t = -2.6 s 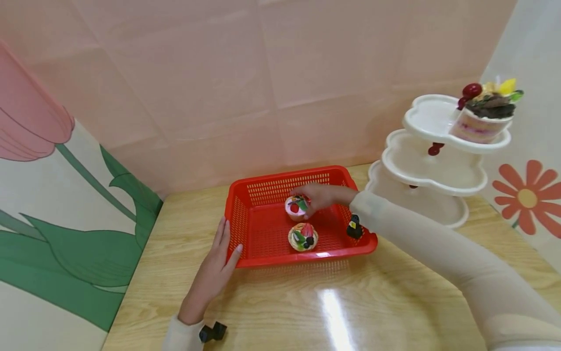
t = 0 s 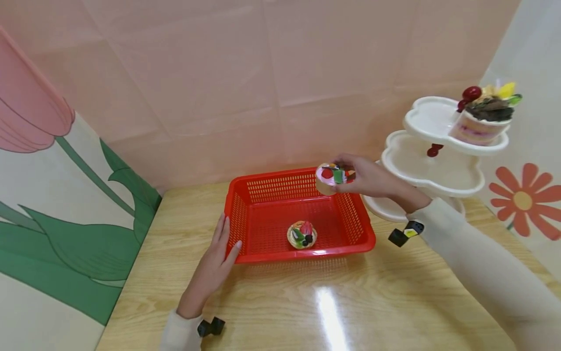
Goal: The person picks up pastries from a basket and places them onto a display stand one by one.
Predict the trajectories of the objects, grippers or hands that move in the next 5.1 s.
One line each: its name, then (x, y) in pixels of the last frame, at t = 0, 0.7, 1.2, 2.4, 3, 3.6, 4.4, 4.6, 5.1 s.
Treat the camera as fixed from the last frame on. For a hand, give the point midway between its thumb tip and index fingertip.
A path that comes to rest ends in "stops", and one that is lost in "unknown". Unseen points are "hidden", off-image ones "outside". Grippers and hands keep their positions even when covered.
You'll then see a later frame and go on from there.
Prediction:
pink frosted cupcake with fruit: (330, 178) (370, 171) (391, 167) (407, 158) stops
right hand: (341, 178) (380, 174) (402, 169) (417, 156) (416, 157) (416, 159) (435, 172) (419, 175) (365, 201)

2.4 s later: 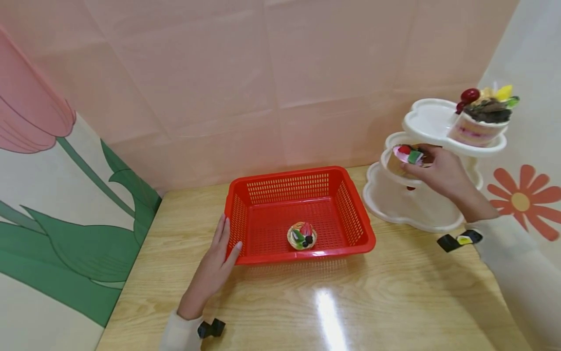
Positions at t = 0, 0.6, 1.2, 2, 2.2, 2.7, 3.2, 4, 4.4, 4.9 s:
right hand: (416, 158) (416, 158) (415, 160) (434, 174) (418, 176) (365, 202) (340, 220) (318, 229) (313, 232) (312, 236)

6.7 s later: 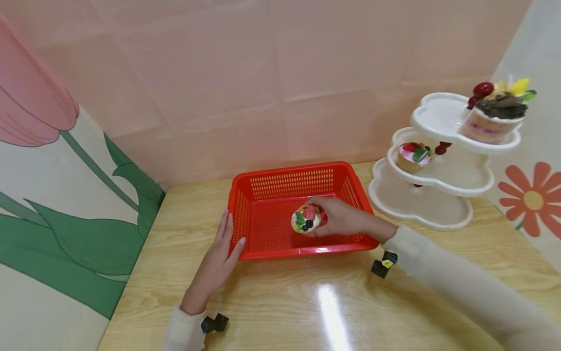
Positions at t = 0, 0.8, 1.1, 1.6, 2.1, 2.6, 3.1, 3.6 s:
cream frosted cupcake with fruit: (307, 219) (323, 208) (331, 204) (353, 205) (387, 204) (419, 202) (446, 192) (460, 180)
right hand: (317, 224) (333, 212) (342, 208) (363, 207) (397, 207) (431, 205) (458, 197) (473, 183)

